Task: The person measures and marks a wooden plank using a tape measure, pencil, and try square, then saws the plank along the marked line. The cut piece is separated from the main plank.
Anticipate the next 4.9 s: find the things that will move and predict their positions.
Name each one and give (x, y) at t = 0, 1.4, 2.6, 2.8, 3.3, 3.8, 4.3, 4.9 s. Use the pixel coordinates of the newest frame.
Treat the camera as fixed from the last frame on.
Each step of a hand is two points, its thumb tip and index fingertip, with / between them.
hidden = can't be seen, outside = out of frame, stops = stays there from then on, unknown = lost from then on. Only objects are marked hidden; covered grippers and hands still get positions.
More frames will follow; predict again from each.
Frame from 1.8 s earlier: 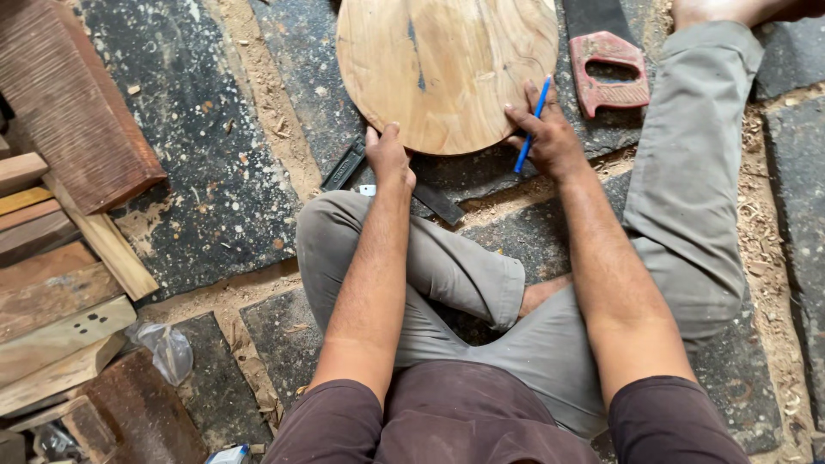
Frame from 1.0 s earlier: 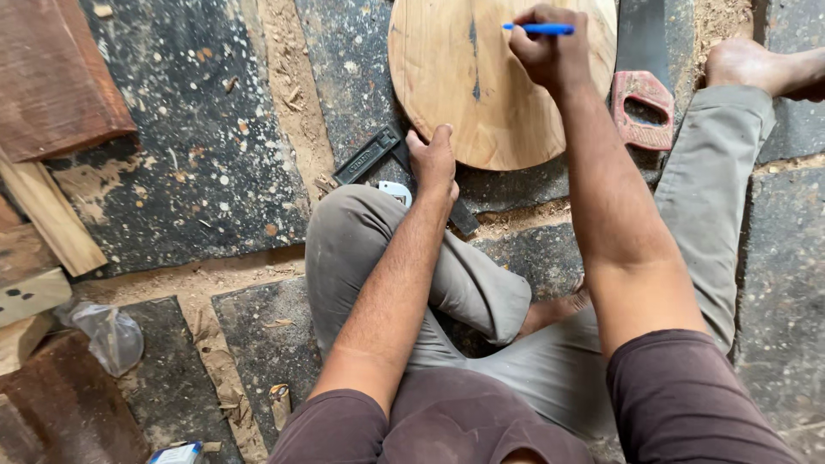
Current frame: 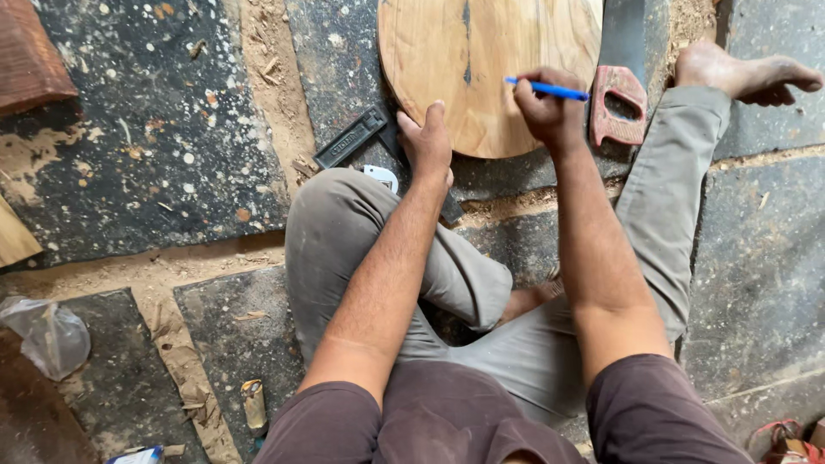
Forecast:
blue pencil: (548, 89) hidden hidden hidden hidden outside (634, 47) (606, 61)
long pale wooden plank: hidden outside outside outside outside (608, 162) (364, 78) (310, 62)
left hand: (439, 101)/(403, 110) outside outside unknown
right hand: (524, 83)/(522, 83) (495, 97)/(488, 92) (430, 94)/(425, 89) (411, 105)/(404, 100) unknown

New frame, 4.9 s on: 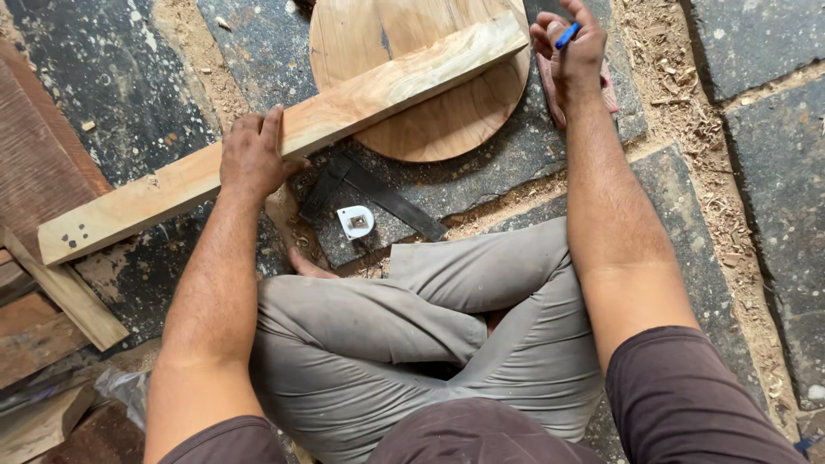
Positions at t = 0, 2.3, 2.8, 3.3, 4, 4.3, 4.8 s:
blue pencil: (567, 36) hidden hidden (567, 20) (478, 171) (490, 167) (507, 154)
long pale wooden plank: (294, 133) hidden (241, 135) (300, 130) (294, 141) stops
white tape measure: (356, 222) (356, 222) (356, 222) (356, 222) (411, 207) (436, 200) (465, 172)

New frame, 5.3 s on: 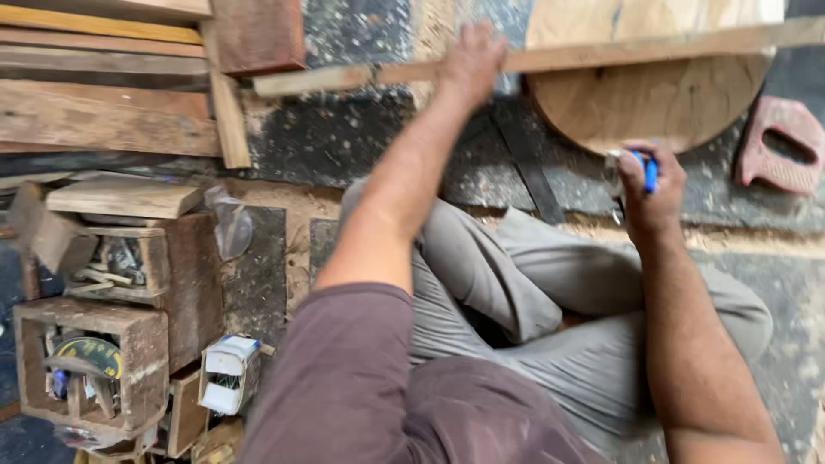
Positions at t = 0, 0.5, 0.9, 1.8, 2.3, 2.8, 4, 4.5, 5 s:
blue pencil: (647, 170) (660, 167) (662, 179) outside hidden hidden (817, 159) (776, 171) (527, 102)
long pale wooden plank: (541, 59) (510, 90) stops
white tape measure: (619, 168) (614, 169) (612, 184) (304, 95) (299, 148) (337, 123) (362, 108) stops
left hand: (492, 56)/(506, 35) (569, 154)/(573, 86) (634, 188)/(640, 145) (321, 98)/(315, 85) (321, 146)/(312, 144) (354, 120)/(345, 119) (380, 100)/(369, 100) (376, 105)/(367, 104) (373, 102)/(365, 102)
right hand: (623, 156)/(627, 152) (633, 156)/(642, 145) (633, 162)/(646, 161) outside unknown

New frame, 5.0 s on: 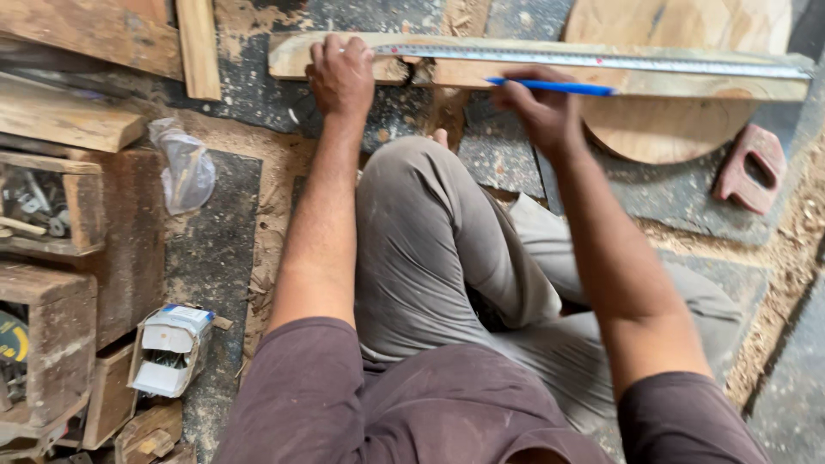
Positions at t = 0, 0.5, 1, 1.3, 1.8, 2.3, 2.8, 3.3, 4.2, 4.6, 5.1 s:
blue pencil: (550, 86) (469, 59) (471, 52) (465, 50) (619, 190) (661, 177) (736, 98) (726, 111) (649, 83) (674, 80) (669, 79)
white tape measure: (358, 52) (370, 66) (370, 64) (367, 64) (347, 59) (329, 55) (329, 61) (333, 62) (323, 64) (330, 59) (329, 59)
left hand: (371, 49)/(361, 47) (381, 65)/(370, 63) (382, 62)/(372, 60) (379, 64)/(368, 62) (354, 61)/(344, 55) (342, 56)/(331, 52) (337, 62)/(331, 61) (346, 62)/(336, 59) (333, 64)/(324, 60) (344, 61)/(332, 56) (343, 61)/(332, 56)
right hand: (511, 86)/(508, 83) (435, 69)/(434, 66) (438, 67)/(435, 63) (434, 67)/(433, 65) (583, 179)/(580, 165) (641, 154)/(640, 142) (723, 78)/(756, 68) (736, 89)/(762, 81) (607, 79)/(604, 71) (623, 73)/(626, 71) (622, 79)/(620, 72)

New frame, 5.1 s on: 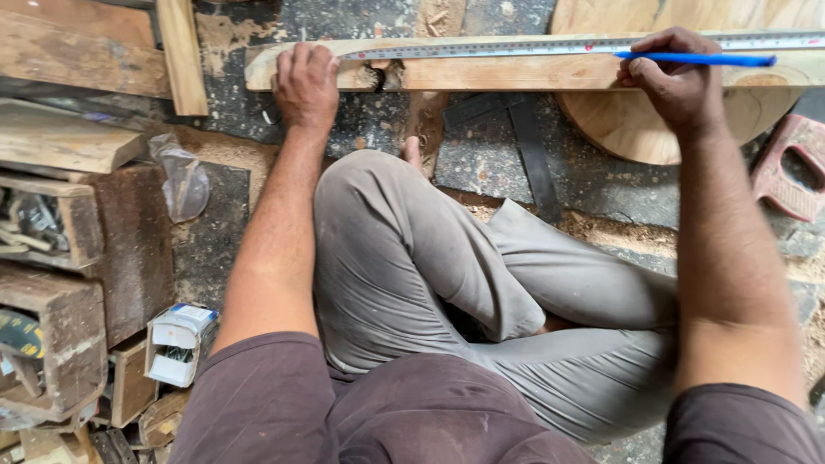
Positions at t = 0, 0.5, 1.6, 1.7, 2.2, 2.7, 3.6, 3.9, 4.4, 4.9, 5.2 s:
blue pencil: (696, 58) (686, 63) (651, 52) (694, 53) (679, 56) (668, 52) (670, 55) (665, 54) (649, 52) (602, 87) (622, 78)
long pale wooden plank: (541, 64) (541, 64) (541, 64) (541, 64) (541, 64) (541, 64) (541, 64) (541, 64) (541, 64) (515, 67) (523, 62)
white tape measure: (322, 62) (317, 64) (316, 66) (316, 66) (316, 65) (315, 64) (314, 63) (315, 64) (312, 63) (308, 62) (291, 53)
left hand: (336, 62)/(325, 58) (332, 64)/(317, 60) (332, 65)/(318, 62) (330, 65)/(317, 63) (329, 65)/(317, 61) (330, 64)/(317, 61) (326, 66)/(315, 60) (325, 66)/(315, 62) (322, 65)/(314, 63) (316, 62)/(308, 62) (314, 54)/(308, 48)
right hand: (639, 61)/(637, 53) (631, 60)/(630, 54) (621, 60)/(617, 53) (627, 53)/(626, 50) (625, 55)/(623, 50) (624, 53)/(621, 53) (622, 56)/(619, 53) (624, 56)/(618, 51) (618, 53)/(612, 51) (584, 96)/(607, 67) (597, 85)/(633, 58)

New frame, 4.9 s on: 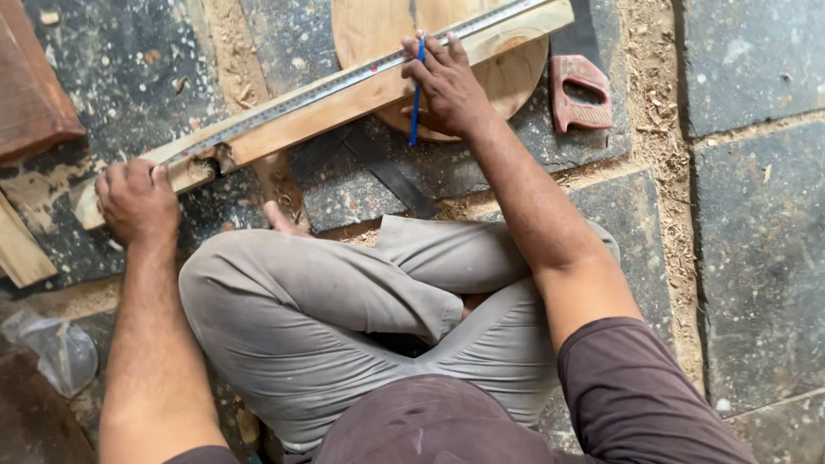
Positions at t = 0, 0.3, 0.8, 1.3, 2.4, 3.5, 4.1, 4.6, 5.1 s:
blue pencil: (418, 90) (431, 77) (385, 91) (397, 131) (407, 132) (468, 118) (408, 192) (440, 140) (582, 114)
long pale wooden plank: (331, 106) (341, 97) (344, 93) (350, 135) (353, 138) (356, 133) (323, 107) stops
white tape measure: (152, 174) (127, 174) (115, 136) (116, 148) (126, 146) (105, 123) (124, 122) stops
black try square: (376, 161) (376, 161) (376, 161) (376, 161) (376, 161) (376, 161) (373, 159) (401, 136) (503, 114)
left hand: (161, 171)/(152, 174) (151, 165)/(144, 162) (150, 130)/(138, 128) (151, 145)/(137, 145) (156, 142)/(147, 144) (138, 114)/(120, 124) (180, 123)/(175, 123) (237, 213)/(224, 199) (344, 178)/(302, 121)
right hand: (409, 103)/(412, 74) (417, 90)/(429, 59) (376, 102)/(378, 73) (385, 156)/(398, 120) (396, 159)/(404, 119) (460, 131)/(464, 103) (399, 197)/(413, 177) (446, 148)/(447, 124) (570, 114)/(596, 109)

